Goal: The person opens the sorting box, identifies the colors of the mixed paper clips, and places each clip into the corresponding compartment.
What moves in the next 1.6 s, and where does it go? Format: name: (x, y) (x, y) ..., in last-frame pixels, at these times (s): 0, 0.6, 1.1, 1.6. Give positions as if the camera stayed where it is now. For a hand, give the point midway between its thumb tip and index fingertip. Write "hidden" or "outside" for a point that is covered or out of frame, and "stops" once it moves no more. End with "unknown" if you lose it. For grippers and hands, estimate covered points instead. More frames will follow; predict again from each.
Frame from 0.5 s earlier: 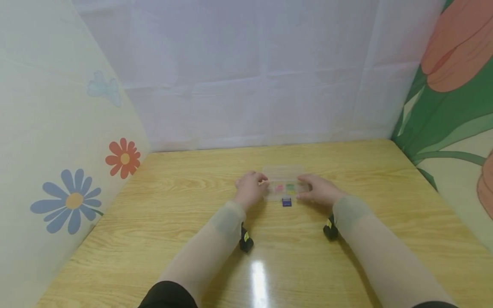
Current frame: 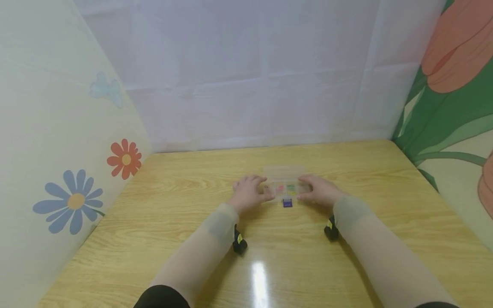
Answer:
clear plastic sorting box with blue latch: (286, 187) (284, 188) (278, 191) (275, 191)
left hand: (262, 186) (261, 189) (255, 191) (253, 193)
right hand: (290, 187) (287, 189) (281, 191) (278, 193)

